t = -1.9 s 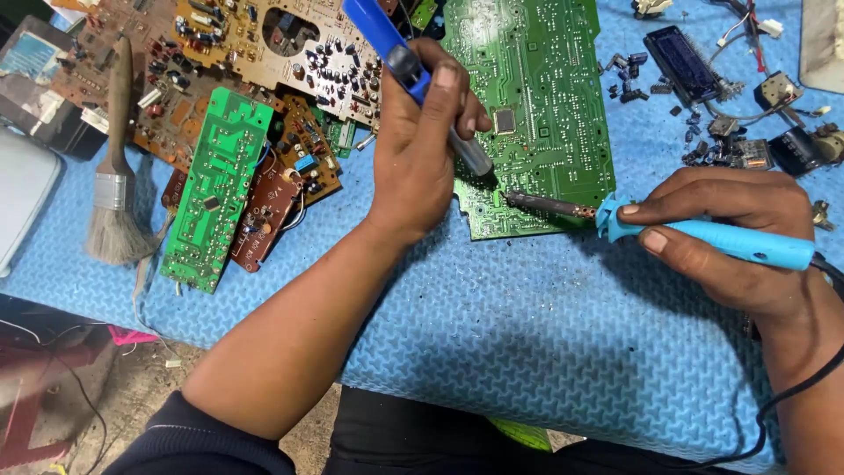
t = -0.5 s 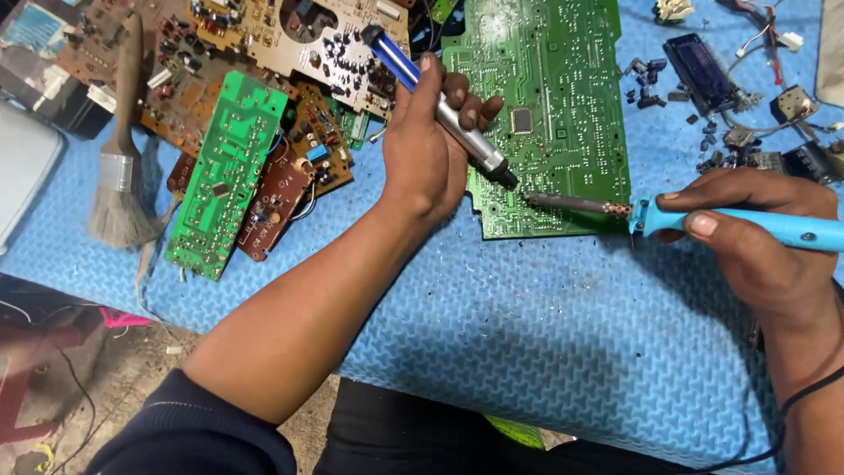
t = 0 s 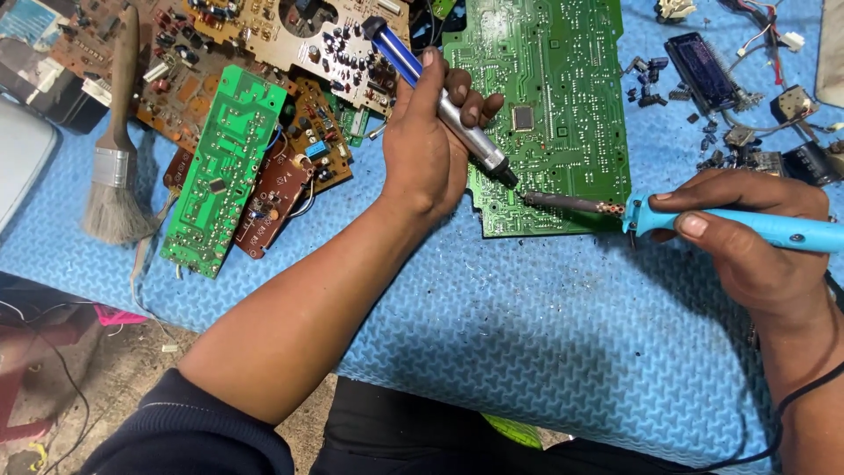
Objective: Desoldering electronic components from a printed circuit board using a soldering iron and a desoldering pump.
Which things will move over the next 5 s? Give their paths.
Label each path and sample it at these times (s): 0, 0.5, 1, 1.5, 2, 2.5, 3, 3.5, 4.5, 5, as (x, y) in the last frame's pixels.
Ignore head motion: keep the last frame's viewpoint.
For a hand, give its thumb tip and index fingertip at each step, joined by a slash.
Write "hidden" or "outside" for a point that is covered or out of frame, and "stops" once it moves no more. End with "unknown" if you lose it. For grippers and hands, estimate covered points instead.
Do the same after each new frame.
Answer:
right hand: (679, 219)/(668, 201) (679, 219)/(668, 201) (679, 221)/(667, 202) (676, 214)/(663, 199) (672, 218)/(666, 203) (664, 229)/(658, 208) (669, 225)/(660, 206) (684, 218)/(670, 200) (662, 231)/(655, 213) (660, 232)/(654, 213)

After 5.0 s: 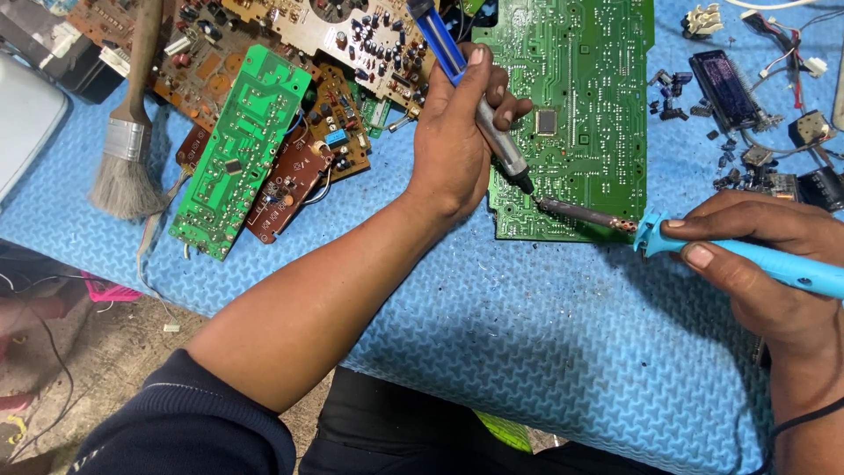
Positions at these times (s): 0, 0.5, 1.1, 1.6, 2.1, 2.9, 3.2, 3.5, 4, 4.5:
light blue soldering iron: (691, 243) (689, 245) (689, 249) (688, 248) (686, 270) stops
blue and silver desoldering pump: (473, 99) (459, 86) (497, 85) (501, 85) (502, 87) (482, 79) (434, 69) (413, 78) (469, 77) (489, 88)
left hand: (479, 59)/(480, 59) (463, 43)/(465, 36) (531, 69)/(534, 54) (533, 70)/(538, 56) (535, 71)/(540, 57) (503, 42)/(510, 31) outside/(442, 65) outside/(406, 67) (500, 48)/(496, 33) (522, 74)/(519, 58)
right hand: (683, 245)/(677, 226) (681, 250)/(675, 233) (686, 260)/(681, 230) (683, 258)/(682, 232) (665, 281)/(665, 248) (663, 281)/(665, 251) (669, 285)/(669, 247) (659, 282)/(664, 255) stops

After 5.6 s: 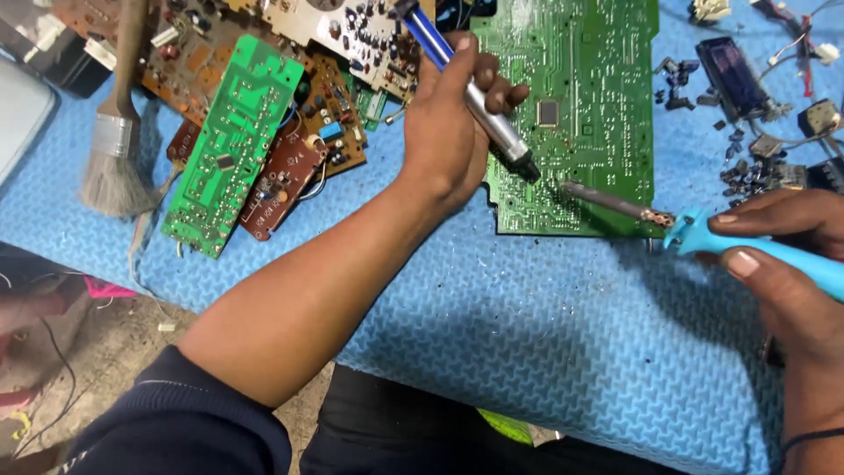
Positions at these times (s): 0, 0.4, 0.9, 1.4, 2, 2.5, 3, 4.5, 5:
light blue soldering iron: (720, 241) (706, 244) (701, 244) (697, 249) (694, 251) (694, 253) (693, 253) (692, 252) (699, 245)
blue and silver desoldering pump: (471, 94) (470, 92) (470, 92) (470, 90) (419, 72) (393, 86) (455, 71) (462, 70) (486, 73)
left hand: (467, 42)/(468, 42) (465, 41)/(467, 43) (467, 42)/(466, 42) (469, 41)/(468, 41) outside/(409, 57) outside/(362, 34) (474, 37)/(468, 8) (489, 35)/outside (517, 55)/(508, 21)
right hand: (727, 250)/(727, 223) (708, 254)/(705, 228) (698, 253)/(696, 227) (690, 261)/(690, 236) (680, 263)/(688, 241) (676, 263)/(684, 241) (677, 264)/(681, 240) (680, 261)/(680, 235) (697, 256)/(694, 227)

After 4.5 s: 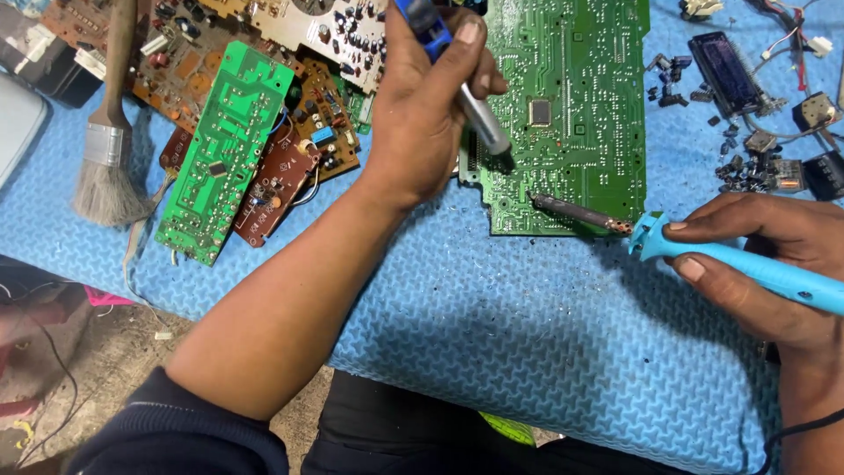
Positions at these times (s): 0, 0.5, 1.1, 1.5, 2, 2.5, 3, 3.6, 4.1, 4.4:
blue and silver desoldering pump: (451, 71) (474, 74) (474, 74) (477, 76) (476, 76) (475, 77) (475, 78) (463, 77) (478, 80) (484, 82)
left hand: (476, 36)/outside (505, 55)/(495, 21) (504, 60)/(497, 25) (508, 63)/(499, 23) (505, 60)/(498, 28) (506, 61)/(496, 25) (506, 63)/(498, 29) (489, 50)/(480, 20) (505, 60)/(501, 21) (514, 68)/(511, 28)
right hand: (676, 258)/(675, 231) (693, 252)/(689, 223) (680, 250)/(683, 223) (681, 249)/(682, 223) (678, 253)/(678, 228) (681, 256)/(680, 230) (678, 257)/(680, 232) stops

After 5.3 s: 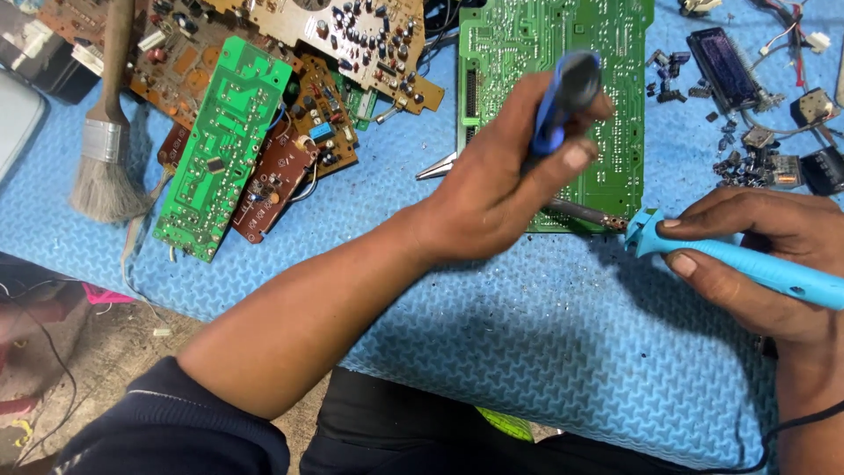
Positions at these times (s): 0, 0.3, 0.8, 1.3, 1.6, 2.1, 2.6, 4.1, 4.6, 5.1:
light blue soldering iron: (683, 245) (717, 235) (702, 234) (694, 234) (695, 234) (694, 233) (688, 241) stops
blue and silver desoldering pump: (551, 132) (461, 84) (452, 79) (453, 80) (454, 79) (454, 79) (449, 76) (453, 73) (473, 75) (473, 73)
left hand: (582, 154)/(598, 100) (464, 34)/(465, 15) (447, 30)/(451, 5) (449, 31)/(454, 4) (450, 33)/(455, 3) (449, 33)/(454, 5) (447, 28)/(451, 3) (468, 42)/(457, 7) (496, 53)/(486, 10) (497, 54)/(490, 14)
right hand: (663, 254)/(668, 229) (733, 244)/(727, 216) (705, 243)/(703, 216) (696, 244)/(694, 217) (696, 240)/(693, 215) (695, 241)/(693, 215) (682, 251)/(684, 229) (677, 253)/(679, 230) (684, 249)/(687, 223) (684, 249)/(684, 222)

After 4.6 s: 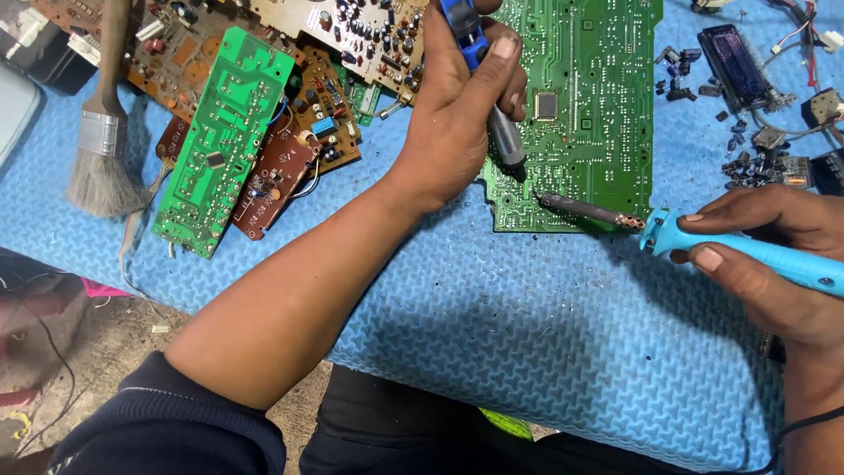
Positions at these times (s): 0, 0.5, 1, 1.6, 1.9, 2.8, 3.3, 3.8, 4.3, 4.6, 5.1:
light blue soldering iron: (698, 241) (696, 242) (691, 251) (689, 269) (688, 268) (689, 266) (689, 267) (689, 269) (690, 267) (701, 258) (731, 215)
blue and silver desoldering pump: (481, 70) (481, 68) (483, 69) (484, 70) (478, 69) (484, 73) (498, 79) (523, 103) (550, 122) (474, 90) (467, 94)
left hand: (506, 48)/(496, 3) (506, 49)/(500, 6) (508, 50)/(500, 7) (508, 50)/(502, 8) (503, 47)/(491, 3) (512, 55)/(502, 2) (529, 73)/(523, 12) (563, 117)/(560, 63) (586, 144)/(580, 95) (490, 51)/(477, 18) (461, 43)/(462, 23)
right hand: (693, 250)/(696, 224) (693, 250)/(694, 223) (678, 263)/(681, 236) (667, 275)/(670, 244) (669, 276)/(670, 245) (669, 278)/(671, 244) (669, 279)/(670, 241) (666, 283)/(665, 244) (665, 281)/(666, 246) (686, 272)/(686, 236) (733, 222)/(732, 189)

